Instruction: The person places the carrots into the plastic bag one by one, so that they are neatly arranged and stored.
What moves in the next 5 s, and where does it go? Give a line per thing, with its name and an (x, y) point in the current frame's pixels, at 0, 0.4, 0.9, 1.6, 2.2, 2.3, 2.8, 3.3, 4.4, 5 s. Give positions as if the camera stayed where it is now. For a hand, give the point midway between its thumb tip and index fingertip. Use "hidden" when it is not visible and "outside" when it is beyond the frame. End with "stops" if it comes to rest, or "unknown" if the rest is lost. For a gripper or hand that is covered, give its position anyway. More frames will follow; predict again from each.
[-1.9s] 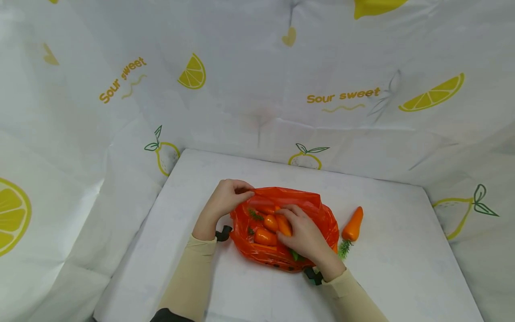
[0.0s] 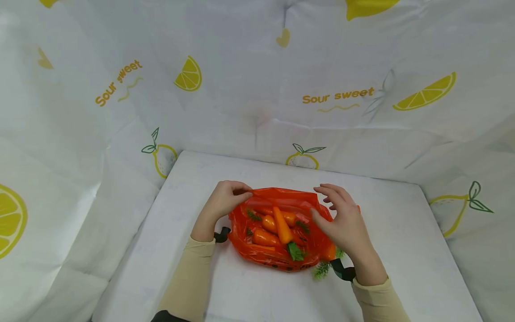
orange toy carrot with feathery leaves: (350, 223) (350, 223) (350, 223) (350, 223) (351, 223) (351, 223) (351, 222) (350, 222) (358, 215) (357, 204)
right hand: (320, 201) (334, 201) (347, 206) (352, 213) (351, 219) (352, 220) (353, 225) (352, 227) (359, 221) (360, 209)

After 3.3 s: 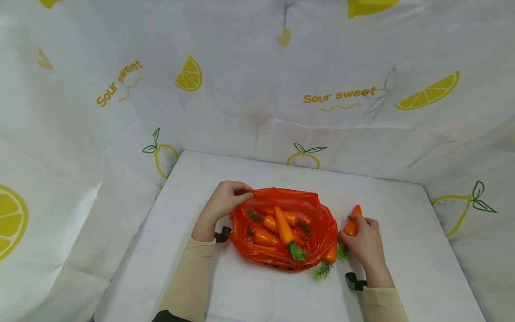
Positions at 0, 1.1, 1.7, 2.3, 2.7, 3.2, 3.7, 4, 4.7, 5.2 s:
orange toy carrot with feathery leaves: (352, 223) (360, 215) (359, 205) (347, 203) (342, 201) (327, 201) (313, 205) (306, 208) (289, 212) (276, 217)
right hand: (353, 227) (361, 221) (362, 209) (353, 208) (348, 207) (334, 208) (319, 211) (313, 214) (294, 220) (284, 225)

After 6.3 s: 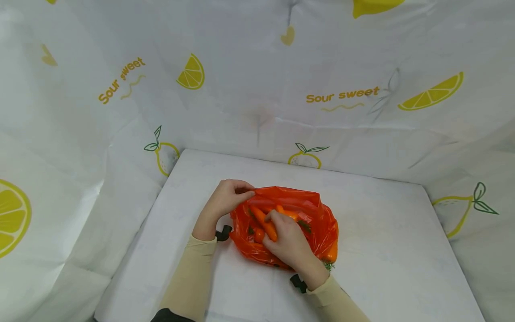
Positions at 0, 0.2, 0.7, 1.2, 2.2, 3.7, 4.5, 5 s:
right hand: (271, 231) (270, 231) (268, 228) (267, 228) (285, 217) (340, 230) (336, 245) (330, 248)

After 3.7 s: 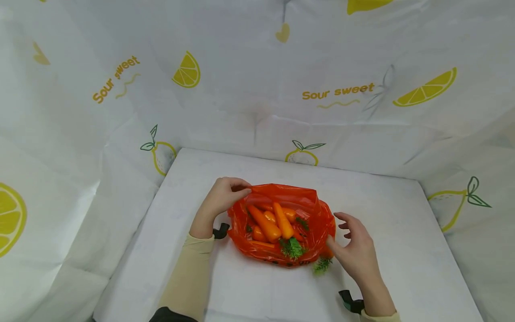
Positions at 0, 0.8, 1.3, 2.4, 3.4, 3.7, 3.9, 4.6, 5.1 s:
orange toy carrot with feathery leaves: (327, 250) (327, 250) (327, 248) (335, 242) (349, 223) (346, 221) (344, 220) (330, 216) (318, 218)
right hand: (337, 226) (333, 241) (327, 244) (335, 246) (351, 232) (349, 229) (347, 227) (335, 225) (321, 227)

